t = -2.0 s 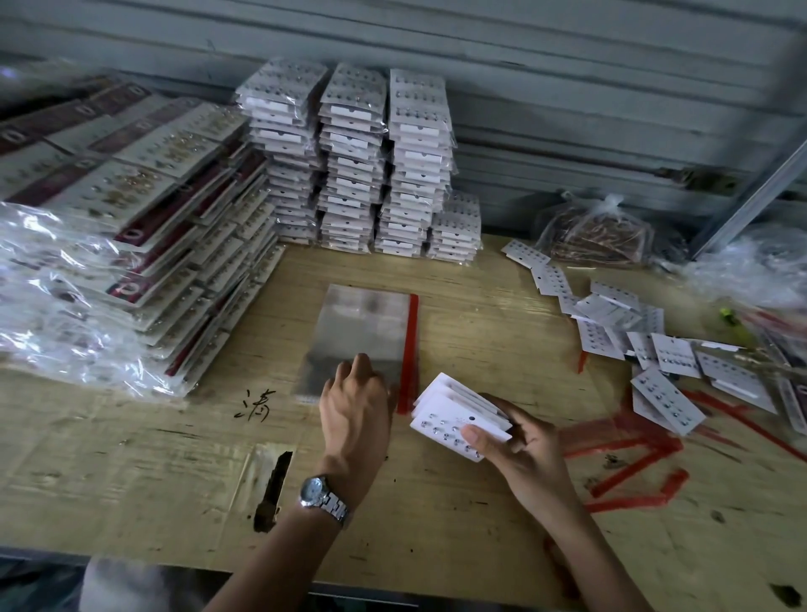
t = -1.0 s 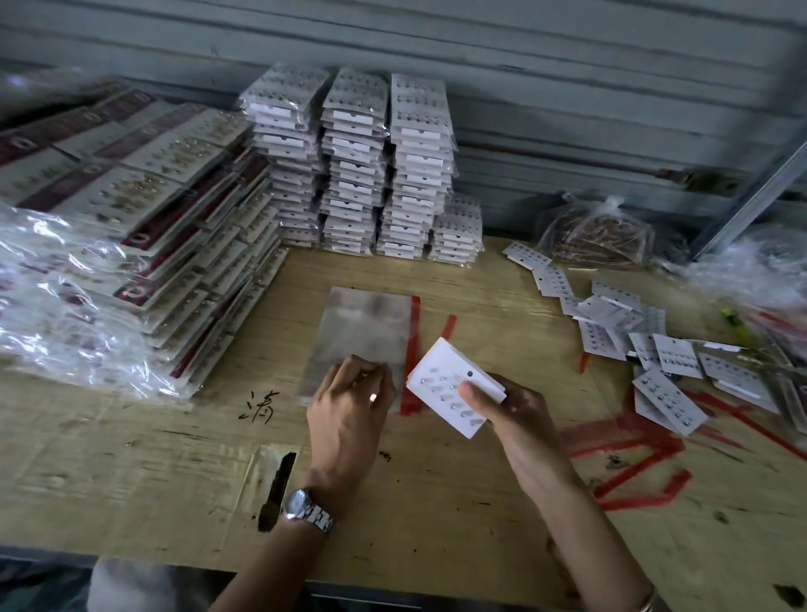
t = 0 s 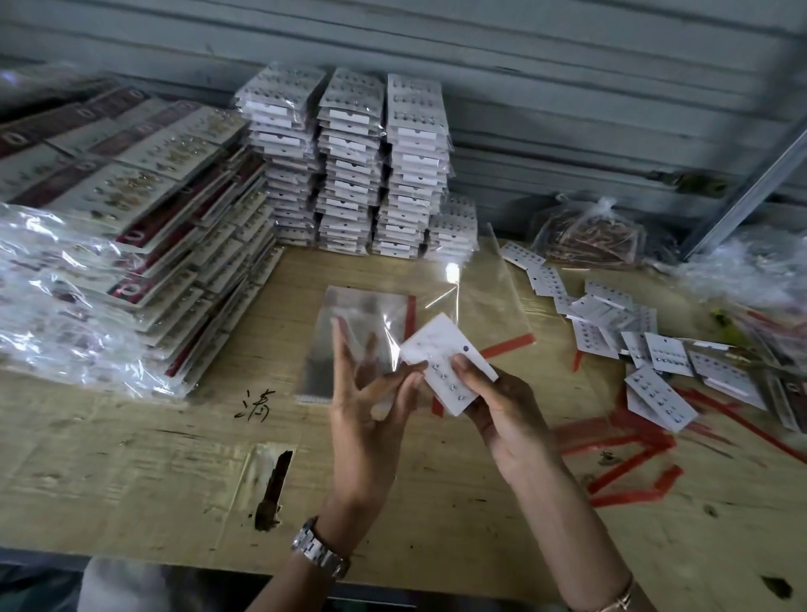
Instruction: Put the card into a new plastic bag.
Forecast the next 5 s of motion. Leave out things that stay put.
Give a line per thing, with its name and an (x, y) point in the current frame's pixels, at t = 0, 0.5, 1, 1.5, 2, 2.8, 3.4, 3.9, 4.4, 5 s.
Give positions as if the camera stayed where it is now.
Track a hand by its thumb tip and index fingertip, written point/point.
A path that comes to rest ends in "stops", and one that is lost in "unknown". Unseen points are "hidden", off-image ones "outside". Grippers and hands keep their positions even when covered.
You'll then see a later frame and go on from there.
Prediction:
stack of white earring cards: (448, 362) (448, 368) (436, 376) (446, 370) (425, 390) (406, 413) (403, 423) (406, 425) (397, 418) (327, 406)
clear plastic bag with red strip: (454, 322) (466, 336) (466, 346) (472, 367) (467, 370) (475, 401) (477, 402) (466, 407) (451, 400) (375, 372)
left hand: (422, 378)/(433, 370) (403, 364)/(379, 338) (402, 366)/(412, 372) (446, 393)/(443, 362) (419, 373)/(432, 375) (419, 388)/(437, 383) (426, 397)/(442, 391) (428, 397)/(442, 392) (426, 400)/(435, 391) (344, 377)/(352, 360)
right hand: (455, 362)/(441, 364) (449, 365)/(446, 360) (444, 373)/(434, 370) (453, 367)/(448, 369) (431, 389)/(424, 395) (430, 432)/(424, 366) (421, 460)/(430, 379) (437, 452)/(440, 378) (428, 454)/(428, 385) (623, 372)/(613, 350)

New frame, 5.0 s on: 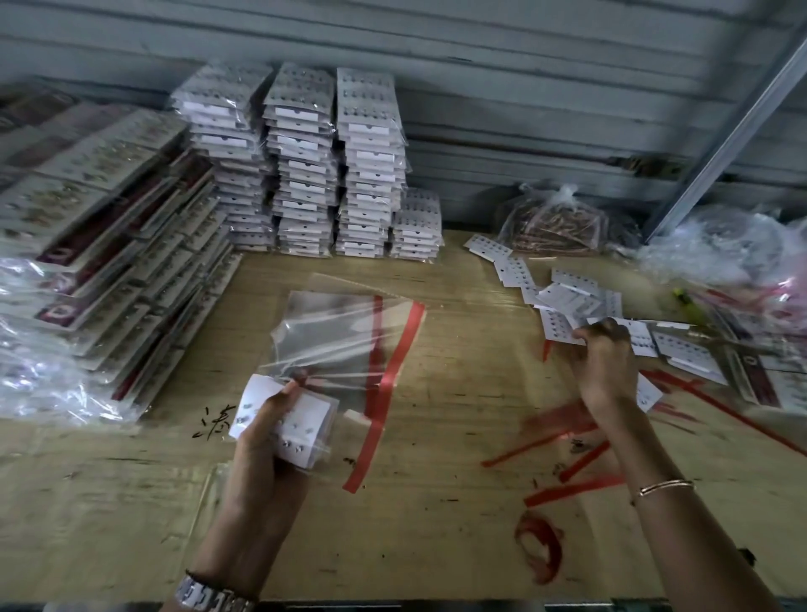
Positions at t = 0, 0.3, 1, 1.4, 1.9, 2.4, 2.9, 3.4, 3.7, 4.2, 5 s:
stack of white earring cards: (285, 420) (277, 426) (268, 431) (262, 430) (258, 433) (254, 435) (255, 431) (250, 435) (244, 440) (236, 440) (231, 444)
clear plastic bag with red strip: (338, 379) (329, 384) (320, 387) (313, 385) (308, 387) (302, 388) (303, 383) (299, 385) (292, 388) (285, 389) (279, 391)
white earring card: (561, 327) (559, 323) (528, 344) (446, 406) (430, 424) (430, 424) (430, 424) (430, 424) (430, 424) hidden hidden
white earring card: (564, 299) (564, 299) (564, 299) (564, 299) (564, 299) (521, 321) (530, 321) (433, 410) (428, 414) (424, 425) (433, 412)
left hand: (302, 388)/(309, 369) (293, 396)/(302, 376) (281, 396)/(297, 382) (278, 398)/(293, 387) (271, 399)/(288, 382) (264, 396)/(285, 388) (267, 391)/(282, 375) (265, 396)/(289, 384) (260, 402)/(274, 388) (252, 402)/(264, 391) (248, 404)/(261, 390)
right hand: (590, 358)/(580, 337) (575, 347)/(575, 339) (559, 350)/(560, 345) (478, 406)/(479, 411) (508, 372)/(515, 364) (527, 355)/(526, 329) (552, 342)/(550, 335) (473, 432)/(469, 425) (471, 438)/(464, 429) (438, 435)/(461, 407) (424, 435)/(425, 366)

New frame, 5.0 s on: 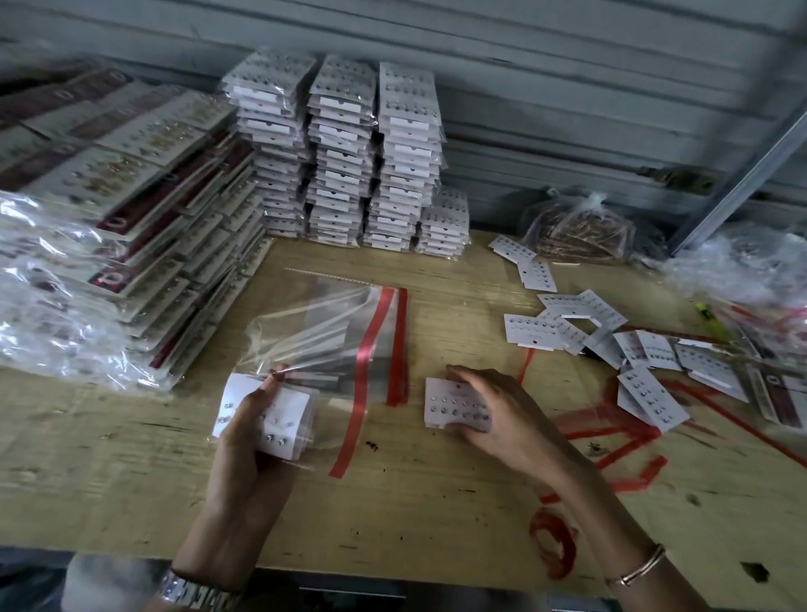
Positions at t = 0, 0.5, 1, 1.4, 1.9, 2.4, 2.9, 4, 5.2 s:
white earring card: (533, 332) (533, 332) (529, 328) (527, 322) (496, 338) (477, 349) (477, 341) (462, 403) (459, 403)
right hand: (444, 425)/(449, 359) (480, 384)/(486, 332) (533, 341)/(535, 315) (549, 323)/(549, 315) (501, 342)/(505, 344) (497, 340)/(501, 330) (468, 364)/(472, 320) (459, 427)/(451, 360) (462, 403)/(464, 342)

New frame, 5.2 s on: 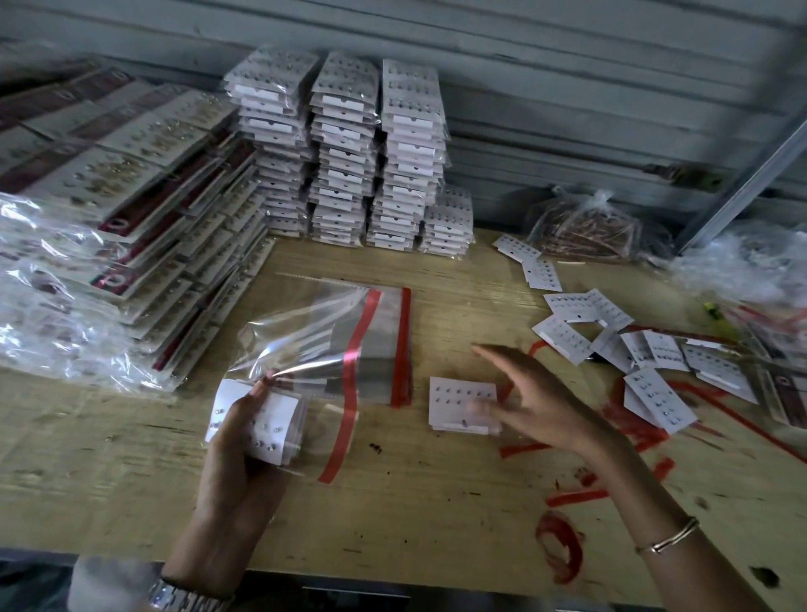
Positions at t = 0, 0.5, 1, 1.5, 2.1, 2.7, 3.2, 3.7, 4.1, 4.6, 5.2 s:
white earring card: (562, 338) (554, 333) (501, 326) (522, 319) (518, 342) (485, 369) (466, 400) (465, 400) (466, 401) (464, 403) (469, 438)
thin red backing strip: (533, 351) (533, 351) (495, 378) (480, 353) stops
right hand: (466, 405)/(468, 343) (562, 361)/(554, 338) (516, 316)/(514, 304) (540, 311)/(540, 296) (508, 350)/(513, 324) (477, 393)/(478, 326) (459, 427)/(453, 350) (456, 427)/(454, 346) (454, 427)/(449, 368) (463, 403)/(458, 364) (462, 450)/(456, 402)

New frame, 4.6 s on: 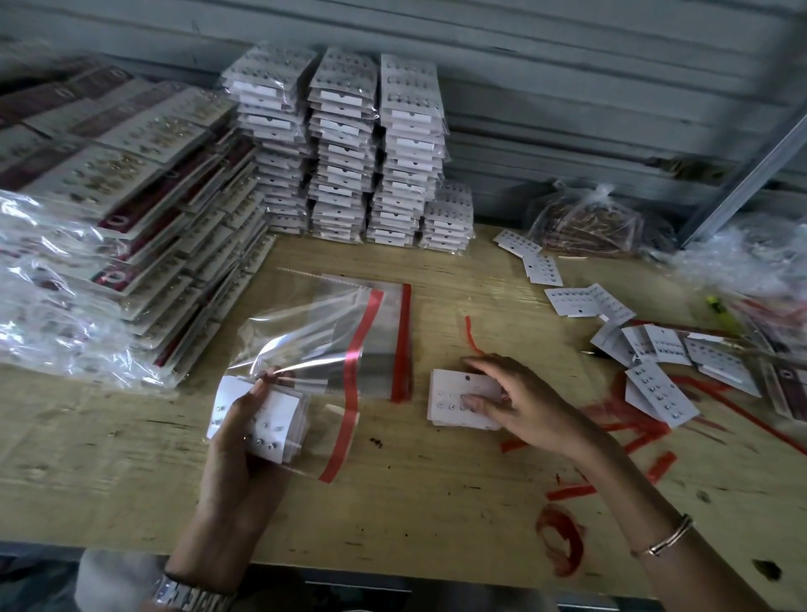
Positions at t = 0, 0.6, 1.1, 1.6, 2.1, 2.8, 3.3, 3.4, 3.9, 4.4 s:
stack of white earring cards: (257, 419) (257, 418) (258, 418) (257, 420) (256, 419) (284, 403) (311, 401) (314, 401) (338, 413) (358, 417)
clear plastic bag with red strip: (303, 372) (303, 373) (304, 372) (303, 374) (304, 374) (336, 359) (362, 370) (366, 371) (391, 385) (410, 394)
white earring card: (464, 397) (468, 432) (474, 441) (483, 428) (470, 437) (424, 429) (428, 407) (432, 401) (443, 375) (436, 373)
left hand: (271, 381)/(286, 370) (273, 380)/(286, 371) (272, 381)/(288, 372) (273, 383)/(292, 373) (270, 384)/(289, 375) (304, 370)/(314, 355) (335, 374)/(336, 352) (338, 372)/(343, 356) (360, 380)/(378, 365) (396, 400)/(400, 372)
right hand: (463, 398)/(459, 358) (462, 444)/(456, 396) (468, 451)/(469, 400) (492, 426)/(486, 411) (472, 436)/(456, 410) (411, 420)/(420, 406) (413, 392)/(427, 386) (422, 384)/(429, 376) (444, 365)/(442, 348) (438, 372)/(445, 330)

